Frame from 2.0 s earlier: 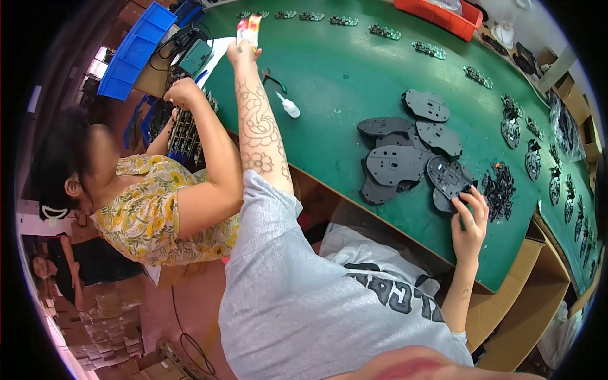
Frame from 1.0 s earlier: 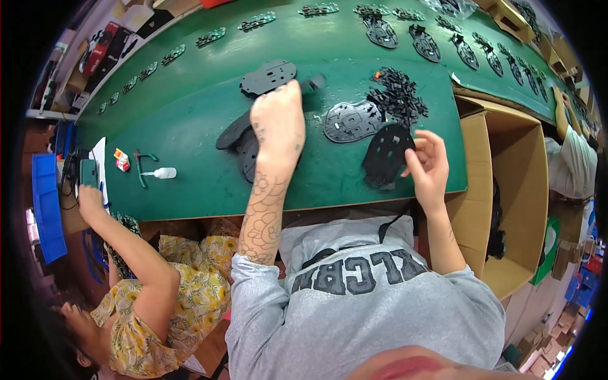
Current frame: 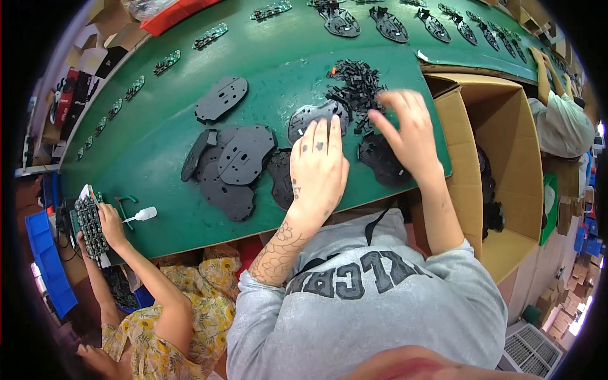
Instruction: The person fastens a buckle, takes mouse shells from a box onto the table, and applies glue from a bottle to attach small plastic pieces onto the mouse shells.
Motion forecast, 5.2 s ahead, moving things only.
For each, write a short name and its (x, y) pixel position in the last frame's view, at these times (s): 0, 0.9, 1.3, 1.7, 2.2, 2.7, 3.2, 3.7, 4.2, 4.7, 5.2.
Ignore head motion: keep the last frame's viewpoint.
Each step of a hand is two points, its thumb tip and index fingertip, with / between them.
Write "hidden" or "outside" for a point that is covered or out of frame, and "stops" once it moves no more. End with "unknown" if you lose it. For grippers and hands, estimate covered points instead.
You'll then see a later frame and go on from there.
black mouse shell: (316, 123) (328, 163) (320, 153) (320, 153) (336, 166) (345, 186) (331, 161) (319, 163) stops
black mouse shell: (382, 160) (382, 160) (373, 153) (366, 156) (382, 157) stops
small orange piece: (334, 70) (334, 70) (334, 70) (334, 70) (334, 70) (334, 70) (324, 91) hidden hidden hidden hidden
left hand: (337, 154)/(334, 122) (383, 206)/(404, 185) (378, 202)/(388, 182) (366, 205)/(374, 185) (354, 204)/(357, 179) (358, 212)/(370, 191) (357, 209)/(353, 172) (351, 205)/(347, 171) (352, 204)/(348, 169) (354, 203)/(347, 168) (393, 206)/(406, 177)
right hand: (370, 120)/(378, 105) (347, 62)/(346, 59) (338, 65)/(333, 59) (338, 74)/(333, 68) (336, 78)/(330, 74) (340, 70)/(337, 63) (332, 86)/(335, 81) (326, 77)/(331, 71) (387, 61)/(386, 56) (339, 68)/(340, 64) (346, 69)/(347, 64)

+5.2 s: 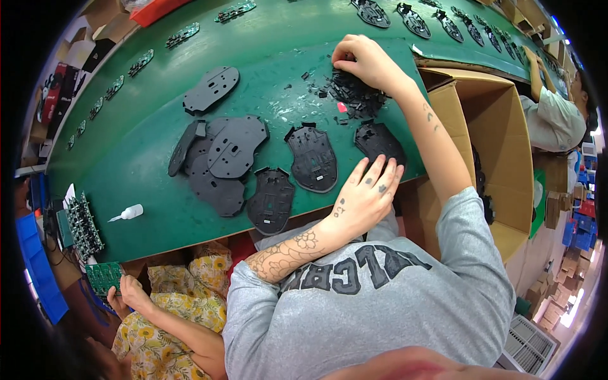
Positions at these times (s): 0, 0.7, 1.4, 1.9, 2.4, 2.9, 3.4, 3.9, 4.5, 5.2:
black mouse shell: (271, 200) (271, 200) (271, 200) (271, 200) (271, 200) (271, 200) (271, 200) (271, 200) (271, 200) (284, 179)
black mouse shell: (313, 158) (313, 158) (313, 158) (313, 158) (313, 158) (315, 148) (319, 147) (320, 146) (324, 156) (324, 156)
black mouse shell: (379, 147) (359, 150) (359, 153) (376, 158) stops
left hand: (386, 198)/(399, 169) (364, 203)/(373, 187) (362, 202)/(373, 186) (360, 201)/(373, 185) (328, 212)/(336, 196) (325, 205)/(332, 186) (328, 200)/(333, 180) (327, 199)/(334, 180) (303, 216)/(313, 200) (302, 216)/(302, 203)
right hand: (339, 61)/(339, 55) (392, 172)/(387, 165) (383, 168)/(387, 160) (348, 96)/(347, 87) (316, 88)/(314, 84) (347, 153)/(340, 147) (346, 164)/(347, 157) (347, 163)/(349, 158) (341, 114)/(342, 107) (352, 122)/(352, 117)

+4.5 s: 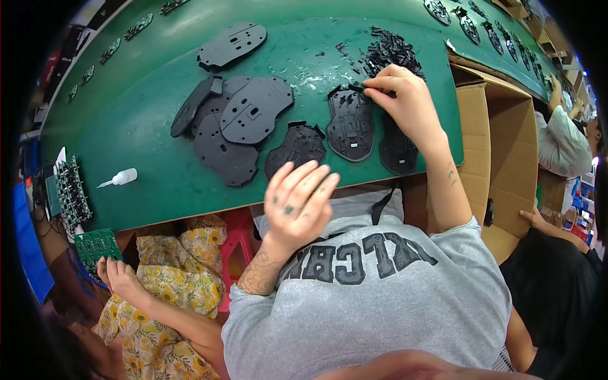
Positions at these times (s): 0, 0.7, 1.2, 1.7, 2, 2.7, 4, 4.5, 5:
white glue bottle: (123, 177) (123, 177) (123, 177) (123, 177) (123, 177) (123, 177) (448, 162) (446, 168) (446, 167)
small black plastic piece: hidden (371, 104) (326, 165) (324, 166) hidden hidden hidden hidden hidden
left hand: (318, 193)/(333, 177) (314, 193)/(318, 179) (318, 195)/(320, 179) (318, 192)/(320, 179) (321, 192)/(326, 177) (214, 205)/(178, 216) (382, 207)/(400, 188) (379, 201)/(397, 180) (377, 201)/(396, 181)
right hand: (370, 92)/(372, 85) (381, 102)/(382, 97) (334, 168)/(335, 162) (331, 168)/(333, 156) (332, 164)/(339, 157) (393, 145)/(395, 145) (460, 152)/(447, 153) (444, 155)/(444, 160) (447, 154)/(446, 161)

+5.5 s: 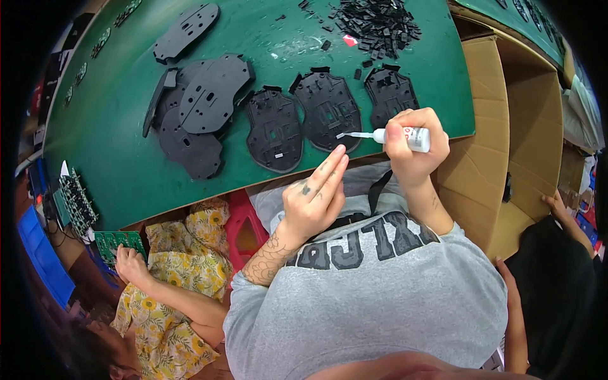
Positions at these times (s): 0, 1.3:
white glue bottle: (403, 139) (354, 153)
left hand: (333, 182)/(345, 157) (297, 191)/(303, 171)
right hand: (380, 124)/(395, 125) (318, 145)/(335, 140)

